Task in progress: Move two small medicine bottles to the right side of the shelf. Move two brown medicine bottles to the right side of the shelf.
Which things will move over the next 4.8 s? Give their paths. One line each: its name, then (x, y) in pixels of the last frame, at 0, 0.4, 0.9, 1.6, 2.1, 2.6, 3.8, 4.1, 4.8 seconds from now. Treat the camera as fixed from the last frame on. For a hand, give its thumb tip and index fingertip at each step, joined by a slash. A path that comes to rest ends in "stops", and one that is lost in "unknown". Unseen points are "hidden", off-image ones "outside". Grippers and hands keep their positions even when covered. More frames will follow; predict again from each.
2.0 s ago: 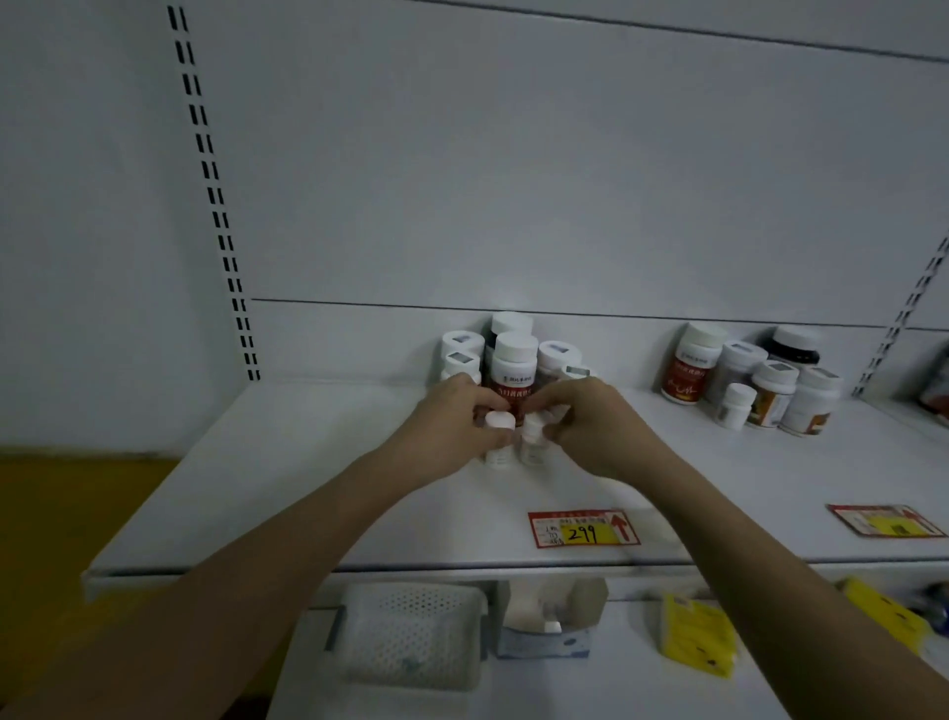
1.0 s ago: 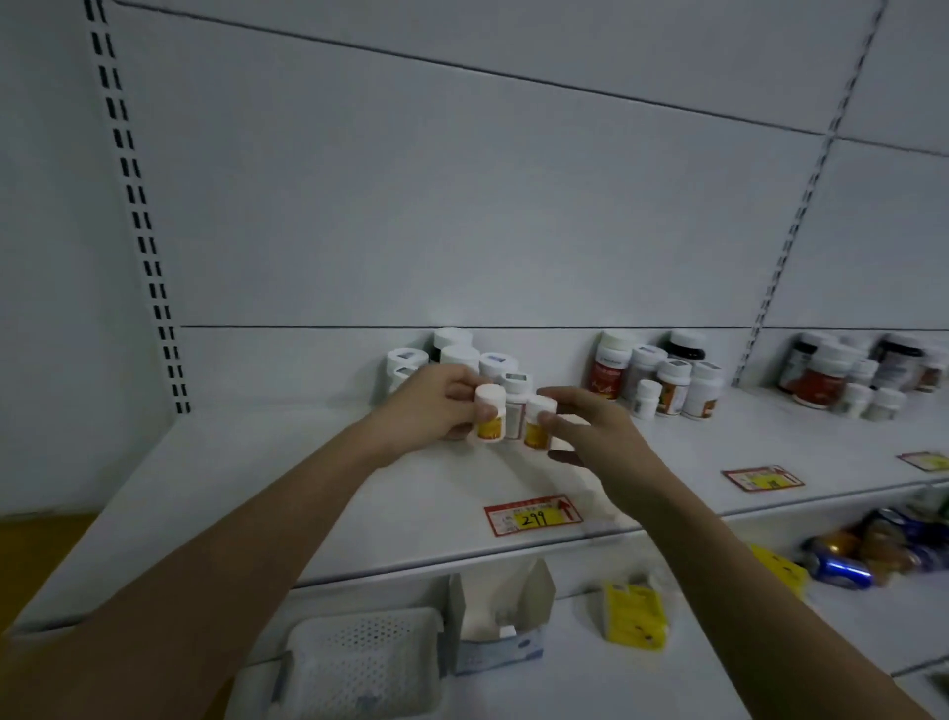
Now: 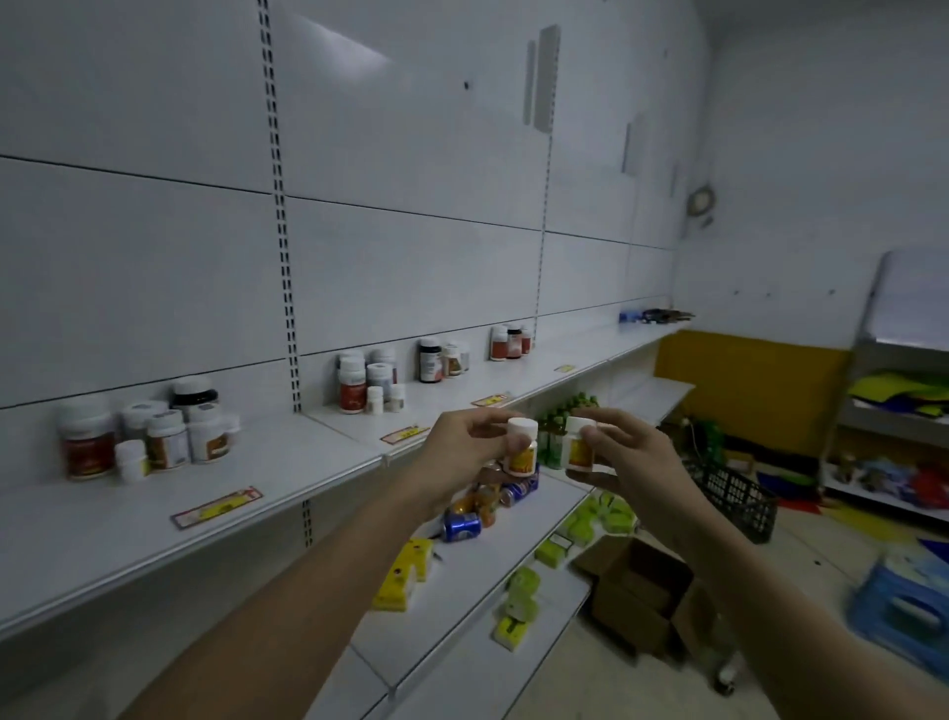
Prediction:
small white bottle with yellow label: (520, 447) (587, 425) (606, 385) (621, 364) (573, 346) (566, 348) (596, 341) hidden hidden
small white bottle with yellow label: (578, 444) (641, 425) (639, 381) (649, 359) (597, 339) (573, 345) (601, 340) hidden hidden
left hand: (523, 439)/(526, 419) (593, 416)/(592, 402) (612, 375)/(610, 365) (625, 361)/(618, 353) (571, 348)/(560, 342) (556, 356)/(548, 349) (565, 349)/(556, 357) (571, 382)/(560, 399) (418, 520)/(382, 550)
right hand: (588, 431)/(573, 419) (644, 417)/(636, 405) (643, 377)/(638, 368) (649, 359)/(644, 351) (590, 342)/(586, 335) (564, 352)/(561, 345) (574, 337)/(568, 351) (572, 369)/(562, 384) (405, 488)/(389, 508)

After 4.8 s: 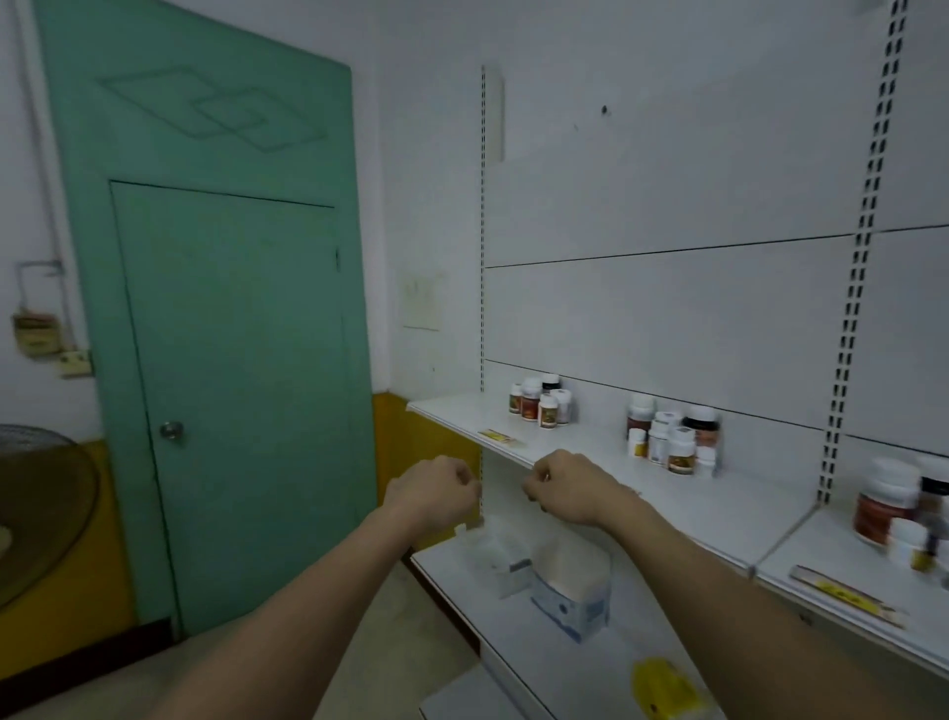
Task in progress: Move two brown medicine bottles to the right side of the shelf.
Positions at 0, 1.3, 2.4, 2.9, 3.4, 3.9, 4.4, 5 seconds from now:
white bottle with brown and green label: (516, 399) (516, 399) (515, 405) (514, 406) (502, 373) (495, 384) (510, 404) (600, 525)
white bottle with brown and green label: (549, 411) (549, 411) (549, 416) (549, 416) (533, 380) (509, 384) (518, 415) (625, 592)
left hand: (480, 480)/(474, 483) (475, 395)/(482, 397) (509, 392)/(518, 386) (509, 395)/(516, 389) (495, 360)/(505, 356) (486, 369)/(503, 367) (499, 385)/(525, 383) (586, 488)/(636, 494)
right hand: (524, 480)/(534, 498) (514, 396)/(512, 405) (543, 395)/(545, 391) (540, 400)/(546, 393) (524, 360)/(529, 360) (498, 362)/(511, 361) (509, 388)/(523, 385) (612, 526)/(653, 531)

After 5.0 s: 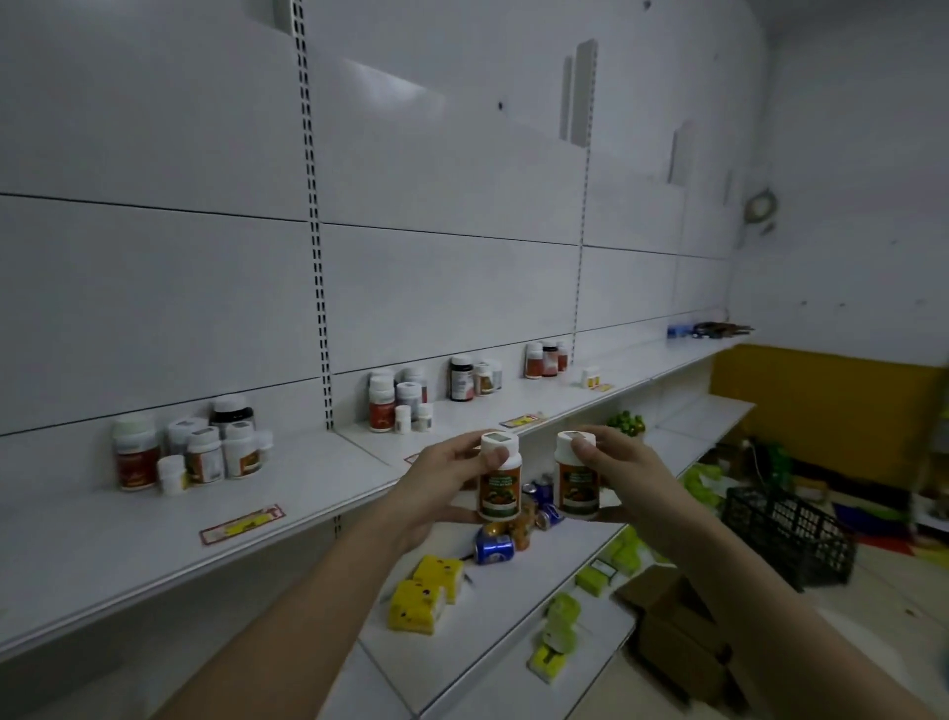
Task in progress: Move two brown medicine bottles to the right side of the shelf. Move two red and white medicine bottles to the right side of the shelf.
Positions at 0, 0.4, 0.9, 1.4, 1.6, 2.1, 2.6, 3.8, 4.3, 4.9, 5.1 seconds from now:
white bottle with brown and green label: (498, 477) (553, 463) (563, 426) (576, 404) (556, 408) (495, 387) (493, 404) stops
white bottle with brown and green label: (577, 475) (617, 458) (609, 429) (614, 400) (596, 395) (534, 371) (512, 389) (517, 398) (517, 398) (517, 398) hidden
left hand: (508, 449)/(505, 434) (559, 442)/(556, 431) (567, 408)/(565, 400) (584, 389)/(574, 383) (565, 391)/(548, 387) (506, 375)/(487, 370) (496, 393)/(493, 383) (490, 379)/(482, 375) (518, 376)/(501, 384) (472, 445)/(443, 464) (398, 512)/(356, 538)
right hand: (578, 439)/(567, 431) (621, 427)/(610, 426) (611, 409)/(605, 407) (615, 382)/(605, 381) (595, 380)/(587, 379) (536, 356)/(524, 354) (513, 377)/(500, 373) (517, 367)/(507, 374) (534, 365)/(531, 375) (486, 432)/(482, 446) (421, 496)/(417, 509)

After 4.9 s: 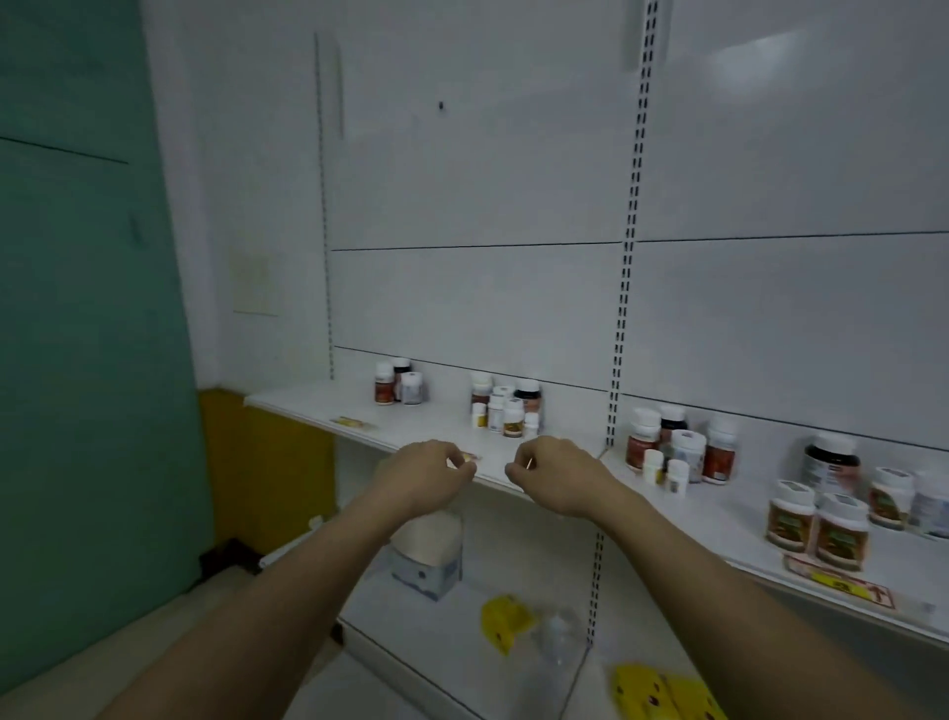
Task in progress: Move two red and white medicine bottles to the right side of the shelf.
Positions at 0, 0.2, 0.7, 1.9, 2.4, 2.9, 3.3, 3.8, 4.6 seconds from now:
tall white bottle with red label: (384, 383) (384, 383) (384, 383) (384, 383) (386, 385) (387, 387) (387, 388) (392, 391) (398, 362)
wide white bottle with blue logo: (412, 387) (412, 387) (412, 387) (412, 387) (412, 387) (409, 390) (408, 390) (407, 392) (406, 353)
left hand: (478, 461)/(466, 466) (363, 449)/(359, 452) (268, 411)/(270, 413) (361, 354)/(367, 350) (375, 365)/(383, 359) (375, 370)/(381, 363) (376, 373)/(380, 362) (378, 374)/(381, 366) (370, 331)/(382, 333)
right hand: (506, 462)/(518, 480) (396, 457)/(409, 473) (287, 412)/(301, 425) (407, 360)/(404, 364) (405, 367)/(414, 368) (401, 375)/(410, 372) (398, 376)/(410, 373) (397, 379)/(405, 375) (390, 332)/(406, 335)

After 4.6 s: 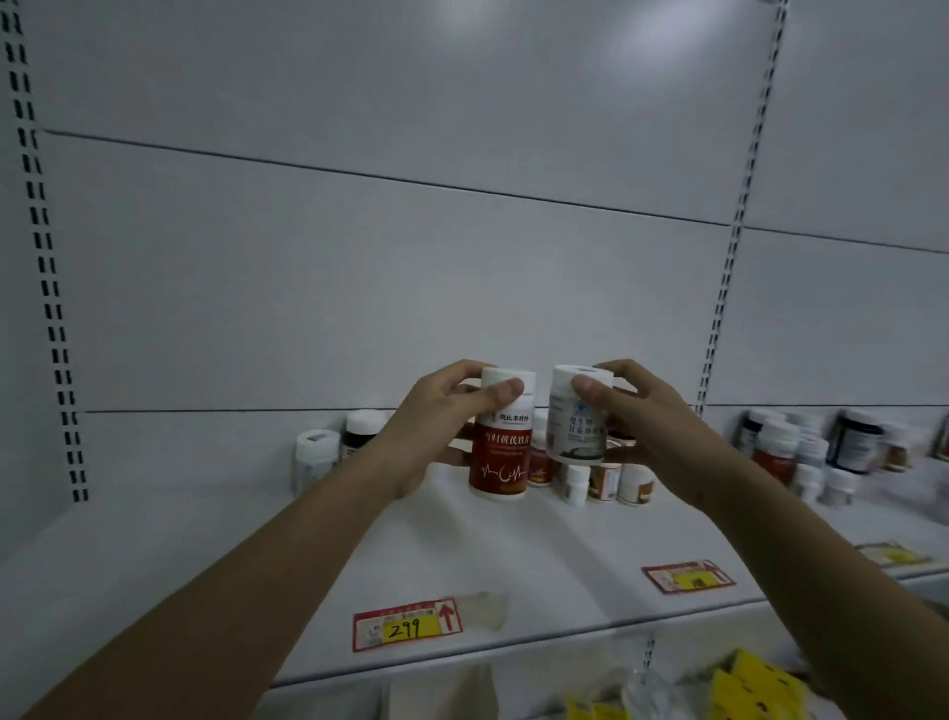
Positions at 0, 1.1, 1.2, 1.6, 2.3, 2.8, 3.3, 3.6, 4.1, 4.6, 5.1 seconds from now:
tall white bottle with red label: (503, 434) outside outside (866, 474) (848, 492) stops
wide white bottle with blue logo: (578, 416) outside outside (921, 480) (892, 478) outside outside outside (869, 540) (673, 516) (642, 517)
left hand: (516, 380)/(512, 378) outside outside (905, 451)/(853, 430) (880, 473)/(844, 450) (906, 442)/(842, 411) outside outside (910, 563)/(830, 500) (617, 550)/(587, 531) (605, 548)/(581, 534)
right hand: (579, 377)/(577, 377) outside outside (936, 453)/(923, 448) (908, 454)/(895, 450) outside outside outside (907, 510)/(882, 495) (681, 494)/(670, 477) (650, 502)/(637, 472)

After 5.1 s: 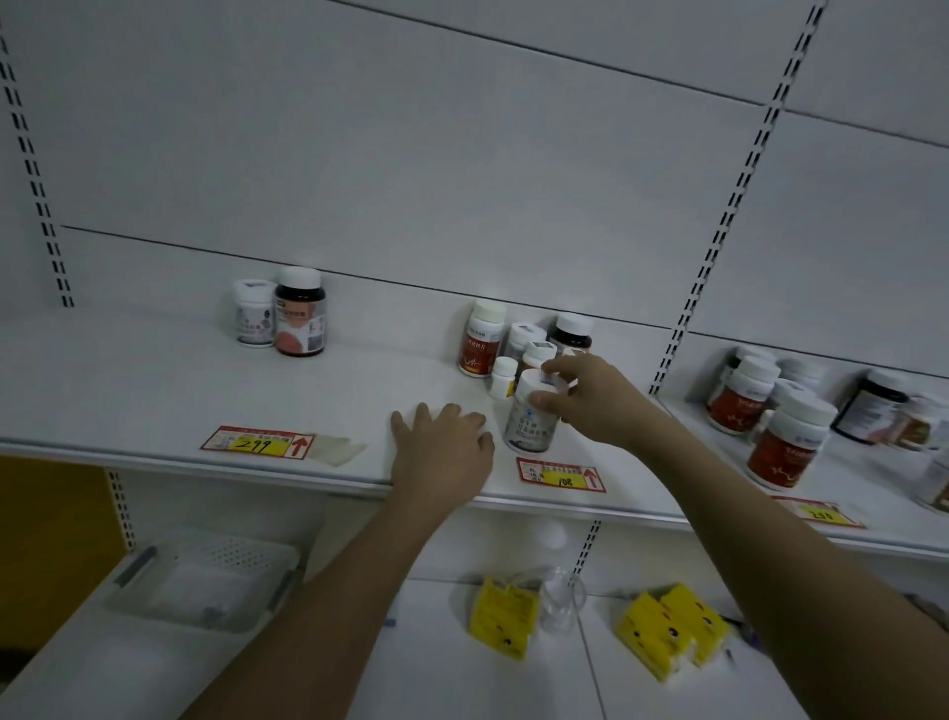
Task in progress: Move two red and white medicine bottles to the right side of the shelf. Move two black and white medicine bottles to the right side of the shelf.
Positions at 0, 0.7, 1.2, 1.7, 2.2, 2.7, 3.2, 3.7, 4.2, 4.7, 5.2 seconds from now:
white bottle with pale printed label: (254, 312) (254, 312) (254, 312) (254, 312) (255, 309) (259, 313) (261, 316) (237, 287) (178, 191) (165, 234) (168, 255)
black bottle with white cap and pink label: (300, 312) (300, 312) (300, 312) (300, 312) (301, 313) (306, 318) (309, 319) (311, 305) (312, 207) (326, 251) (313, 276)
left hand: (484, 430)/(477, 418) (486, 425)/(481, 423) (367, 270)/(363, 274) (216, 268)/(220, 262) (246, 284)/(252, 270) (257, 298)/(258, 279) (255, 299)/(261, 285) (225, 263)/(237, 257) (156, 132)/(182, 138) (133, 167)/(166, 176) (141, 202)/(168, 206)
right hand: (533, 393)/(540, 367) (533, 412)/(543, 371) (464, 243)/(461, 253) (306, 258)/(306, 264) (293, 271)/(301, 262) (299, 288)/(302, 268) (294, 284)/(308, 274) (301, 264)/(313, 260) (304, 124)/(295, 120) (315, 150)/(311, 144) (300, 197)/(306, 193)

